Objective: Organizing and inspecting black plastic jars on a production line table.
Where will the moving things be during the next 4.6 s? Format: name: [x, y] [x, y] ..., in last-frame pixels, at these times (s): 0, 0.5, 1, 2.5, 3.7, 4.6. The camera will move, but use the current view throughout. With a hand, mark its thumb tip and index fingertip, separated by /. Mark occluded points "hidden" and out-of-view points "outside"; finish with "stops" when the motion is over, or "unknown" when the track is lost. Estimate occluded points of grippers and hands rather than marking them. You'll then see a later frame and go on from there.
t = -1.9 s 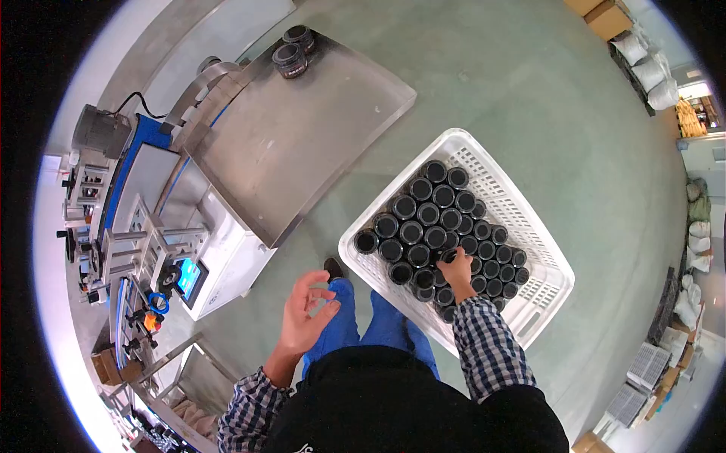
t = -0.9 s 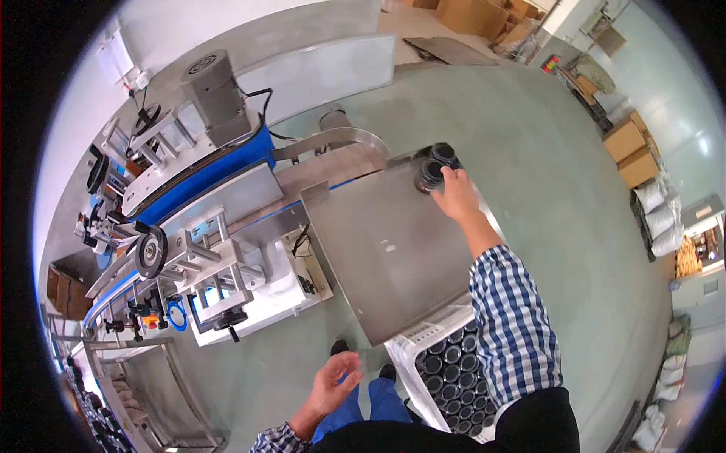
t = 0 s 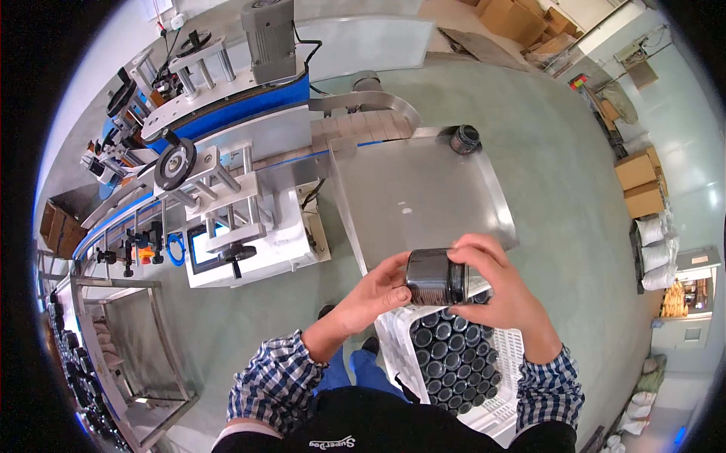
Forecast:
black plastic jar with label: [436, 277] [471, 354] [483, 381] [488, 352] hidden hidden
black plastic jar with label: [464, 139] [464, 139] [464, 139] [464, 139] [464, 139] [445, 193]
left hand: [410, 290]/[417, 257] [454, 395]/[456, 327] [461, 417]/[468, 364] [440, 367]/[445, 349] [383, 337]/[384, 325] [370, 300]/[374, 287]
right hand: [457, 305]/[452, 253] [479, 396]/[502, 332] [489, 416]/[514, 377] [482, 359]/[499, 345] [478, 197]/[489, 178] [448, 208]/[453, 180]

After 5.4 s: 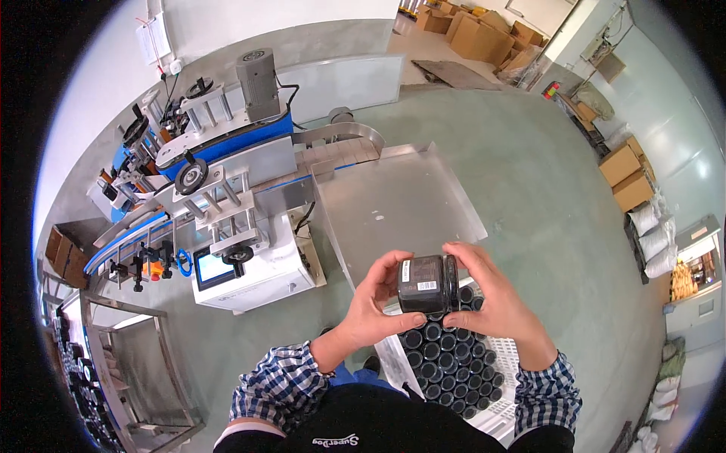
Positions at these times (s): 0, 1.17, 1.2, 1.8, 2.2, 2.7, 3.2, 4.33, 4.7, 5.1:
black plastic jar with label: [428, 284] [421, 292] [420, 292] [441, 282] [405, 244] [295, 253] [232, 304] [225, 320] [227, 316] [221, 322]
left hand: [426, 320]/[411, 255] [424, 320]/[397, 275] [425, 320]/[397, 274] [440, 312]/[417, 262] [435, 285]/[370, 233] [348, 282]/[254, 254] [306, 323]/[202, 306] [291, 338]/[198, 320] [296, 334]/[196, 319] [298, 335]/[198, 323]
right hand: [445, 320]/[450, 250] [445, 327]/[428, 259] [445, 326]/[429, 258] [461, 314]/[450, 245] [442, 246]/[403, 195] [315, 247]/[258, 201] [219, 334]/[186, 249] [217, 345]/[174, 266] [225, 337]/[172, 266] [206, 374]/[169, 268]

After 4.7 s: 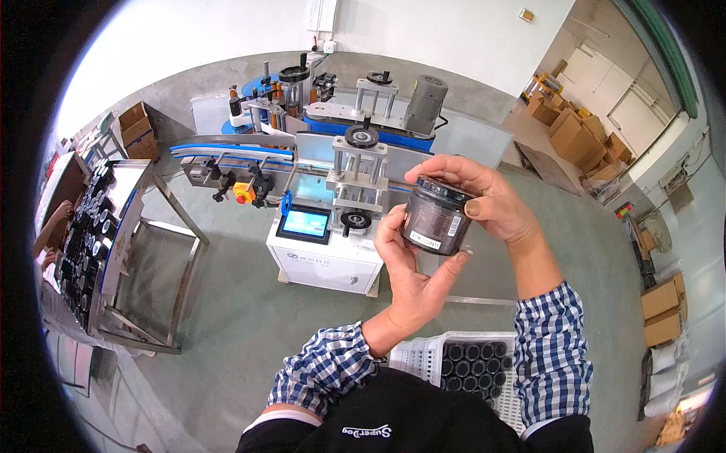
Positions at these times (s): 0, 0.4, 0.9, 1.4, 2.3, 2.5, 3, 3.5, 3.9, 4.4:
black plastic jar with label: [438, 216] [437, 216] [437, 215] [438, 216] [433, 220] [458, 226] [511, 290] [510, 377] [502, 372] [488, 388]
left hand: [462, 255]/[401, 209] [463, 256]/[401, 212] [462, 257]/[403, 211] [462, 257]/[404, 210] [457, 262]/[400, 214] [463, 266]/[434, 212] [496, 288]/[493, 278] [434, 325]/[430, 327] [429, 333]/[426, 337] [386, 353]/[383, 358]
right hand: [465, 214]/[425, 166] [472, 214]/[420, 165] [469, 212]/[422, 166] [468, 213]/[424, 167] [463, 219]/[423, 173] [479, 236]/[456, 189] [515, 299]/[520, 291] [506, 372]/[519, 380] [501, 368]/[511, 377] [472, 398]/[472, 398]

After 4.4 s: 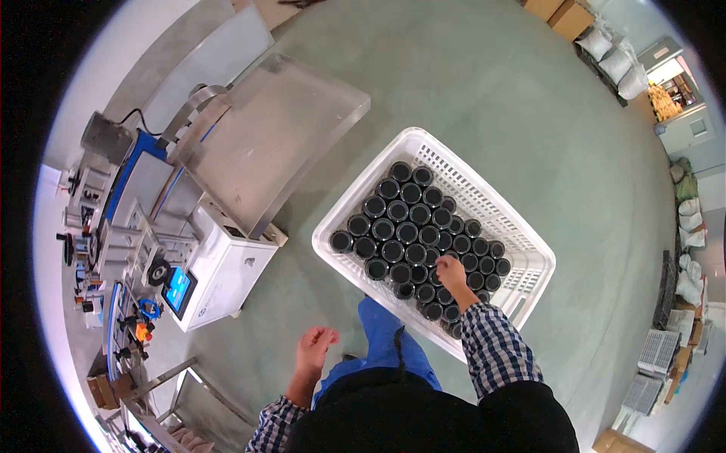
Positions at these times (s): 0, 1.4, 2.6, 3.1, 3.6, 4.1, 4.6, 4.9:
left hand: [328, 330]/[332, 332] [341, 416]/[345, 415] [317, 442]/[326, 438] outside outside outside unknown
right hand: [438, 262]/[438, 260] [383, 350]/[382, 342] [346, 330]/[349, 325] [264, 401]/[264, 397] [180, 451]/[175, 448] outside unknown

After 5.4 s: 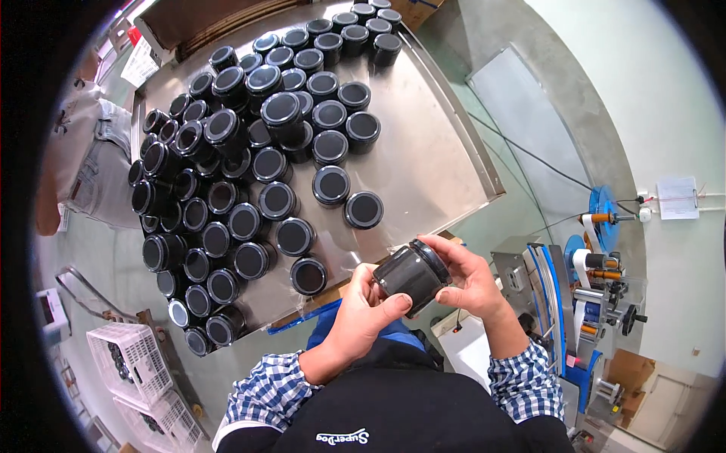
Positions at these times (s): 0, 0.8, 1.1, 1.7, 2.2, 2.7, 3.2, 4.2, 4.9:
black plastic jar: [411, 277] [379, 236] [209, 109] [147, 100] [155, 105] [151, 86] [151, 86] hidden hidden
black plastic jar: [364, 210] [364, 210] [364, 210] [364, 210] [364, 210] [367, 212] [437, 251] [530, 253] hidden
left hand: [406, 294]/[396, 270] [401, 281]/[368, 201] [231, 131]/[206, 95] [159, 102]/[140, 101] [144, 111]/[127, 113] [200, 169]/[214, 143] [414, 247]/[420, 226] [463, 281]/[489, 232] [349, 247]/[338, 212]
right hand: [435, 300]/[423, 238] [398, 271]/[381, 207] [401, 183]/[405, 159] [414, 192]/[422, 169] [405, 186]/[415, 164] [367, 236]/[375, 190] [458, 288]/[453, 206] [531, 278]/[548, 245] [560, 287]/[574, 291]

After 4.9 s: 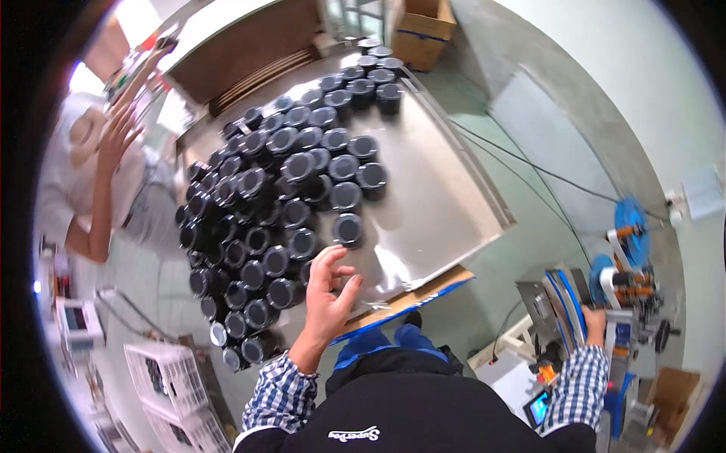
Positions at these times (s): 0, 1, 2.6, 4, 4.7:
black plastic jar: [347, 230] [366, 267] [421, 276] [575, 264] hidden
left hand: [355, 281]/[343, 253] [332, 276]/[333, 252] [412, 302]/[396, 254] [434, 288]/[437, 254] [317, 274]/[308, 255]
right hand: [584, 306]/[601, 309] [376, 291]/[366, 239] [434, 302]/[433, 235] [571, 270]/[584, 261] [592, 292]/[609, 288]

